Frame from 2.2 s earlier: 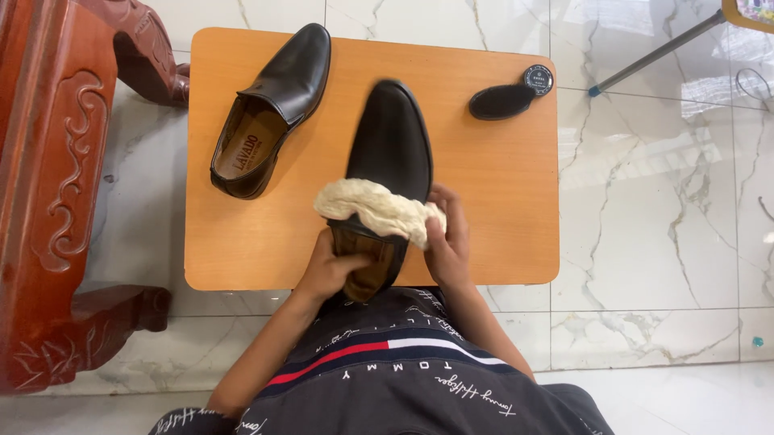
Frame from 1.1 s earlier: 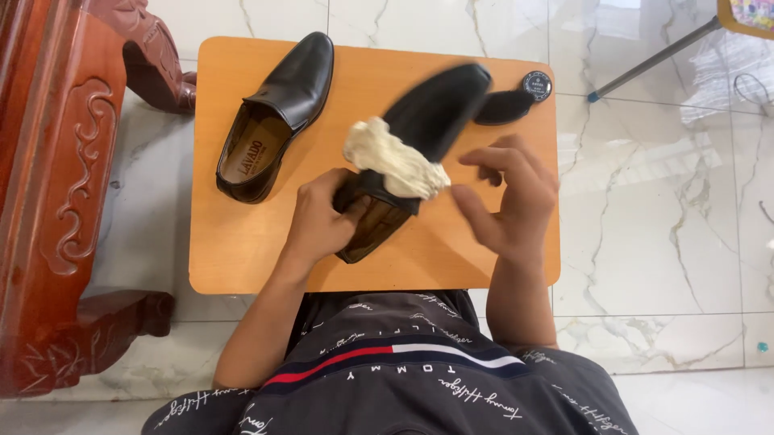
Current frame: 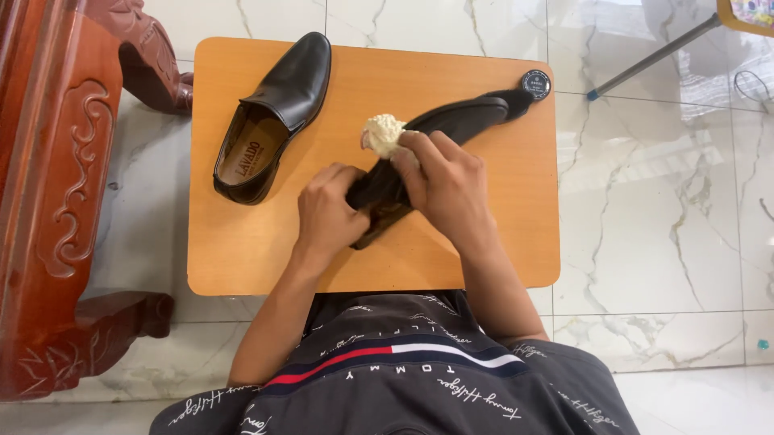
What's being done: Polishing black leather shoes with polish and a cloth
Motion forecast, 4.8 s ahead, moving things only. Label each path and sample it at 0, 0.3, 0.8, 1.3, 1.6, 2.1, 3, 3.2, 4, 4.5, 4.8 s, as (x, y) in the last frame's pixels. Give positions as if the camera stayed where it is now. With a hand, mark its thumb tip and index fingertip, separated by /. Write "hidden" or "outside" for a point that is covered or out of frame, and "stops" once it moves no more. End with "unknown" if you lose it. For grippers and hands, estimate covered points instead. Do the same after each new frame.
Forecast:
black leather shoe: (417, 160) (399, 157) (364, 142) (369, 137) (383, 148) (371, 143) (374, 157) (385, 162) (372, 176) (387, 172) (370, 170)
cream polishing cloth: (387, 137) (399, 143) (371, 117) (392, 82) (407, 80) (405, 69) (425, 89) (436, 100) (388, 117) (407, 111) (392, 100)
left hand: (362, 199)/(365, 183) (354, 188)/(351, 175) (321, 188)/(318, 177) (319, 188)/(319, 180) (337, 190)/(336, 180) (324, 192)/(324, 189) (332, 208)/(330, 209) (338, 209)/(336, 208) (348, 225)/(333, 230) (346, 211)/(350, 211) (345, 218)/(340, 224)
right hand: (400, 150)/(399, 145) (449, 168)/(450, 167) (452, 147)/(452, 149) (461, 137)/(458, 140) (437, 111)/(434, 107) (428, 111)/(428, 113) (431, 144)/(439, 136) (464, 131)/(484, 130) (431, 160)/(420, 162) (401, 151)/(435, 108) (434, 156)/(437, 158)

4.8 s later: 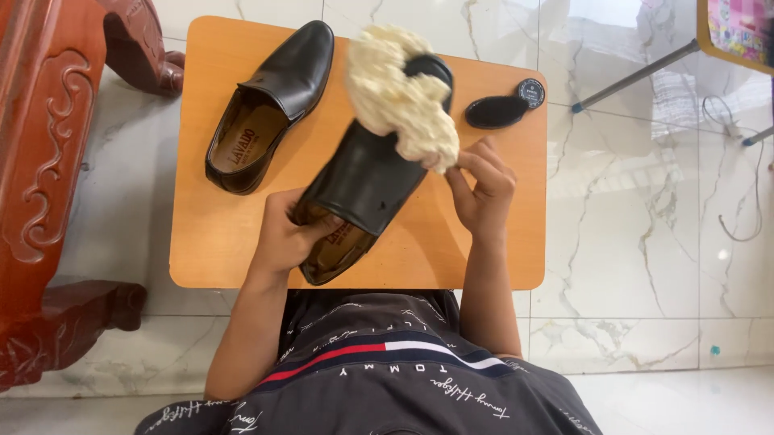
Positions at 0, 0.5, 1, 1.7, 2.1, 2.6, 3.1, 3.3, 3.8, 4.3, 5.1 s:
black leather shoe: (373, 169) (365, 159) (382, 156) (363, 154) (380, 153) (372, 151) (370, 148) (375, 158) (380, 160) (375, 160) (359, 160)
cream polishing cloth: (402, 99) (401, 85) (426, 74) (386, 100) (417, 78) (386, 97) (394, 91) (402, 108) (416, 101) (396, 98) (363, 120)
left hand: (344, 216)/(339, 222) (325, 206)/(324, 198) (330, 207)/(331, 187) (334, 198)/(330, 206) (336, 202)/(333, 182) (328, 200)/(330, 198) (330, 193)/(326, 190) (340, 209)/(337, 214) (332, 209)/(332, 190) (332, 204)/(335, 199) (336, 212)/(328, 215)
right hand: (439, 160)/(443, 161) (437, 144)/(439, 150) (424, 109)/(446, 72) (419, 150)/(412, 149) (415, 106)/(417, 104) (414, 163)/(420, 168) (406, 158)/(405, 161) (413, 164)/(412, 168) (421, 140)/(454, 109) (397, 144)/(391, 146) (394, 181)/(393, 184)

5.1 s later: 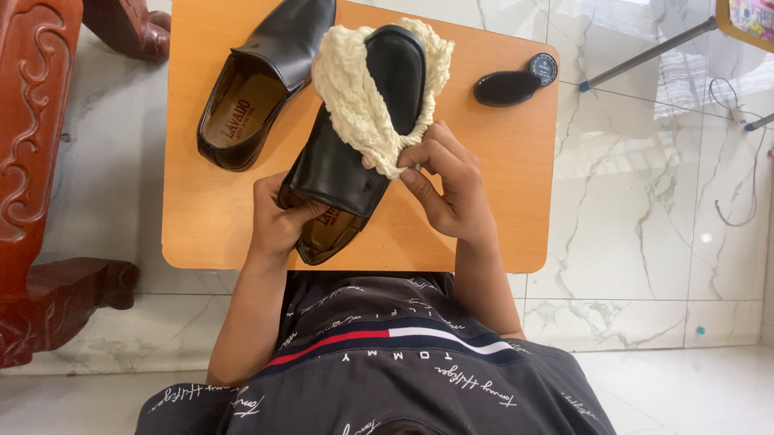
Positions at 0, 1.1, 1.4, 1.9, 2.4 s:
black leather shoe: (358, 143) (299, 158) (252, 169) (364, 117) (335, 101)
cream polishing cloth: (366, 99) (317, 159) (247, 237) (343, 119) (341, 79)
left hand: (332, 197)/(324, 201) (328, 190)/(322, 190) (333, 187)/(331, 190) (317, 171)/(316, 176) (301, 160)/(298, 145)
right hand: (398, 168)/(397, 171) (375, 200)/(363, 202) (339, 179)/(331, 188) (450, 115)/(446, 107) (431, 106)/(429, 88)

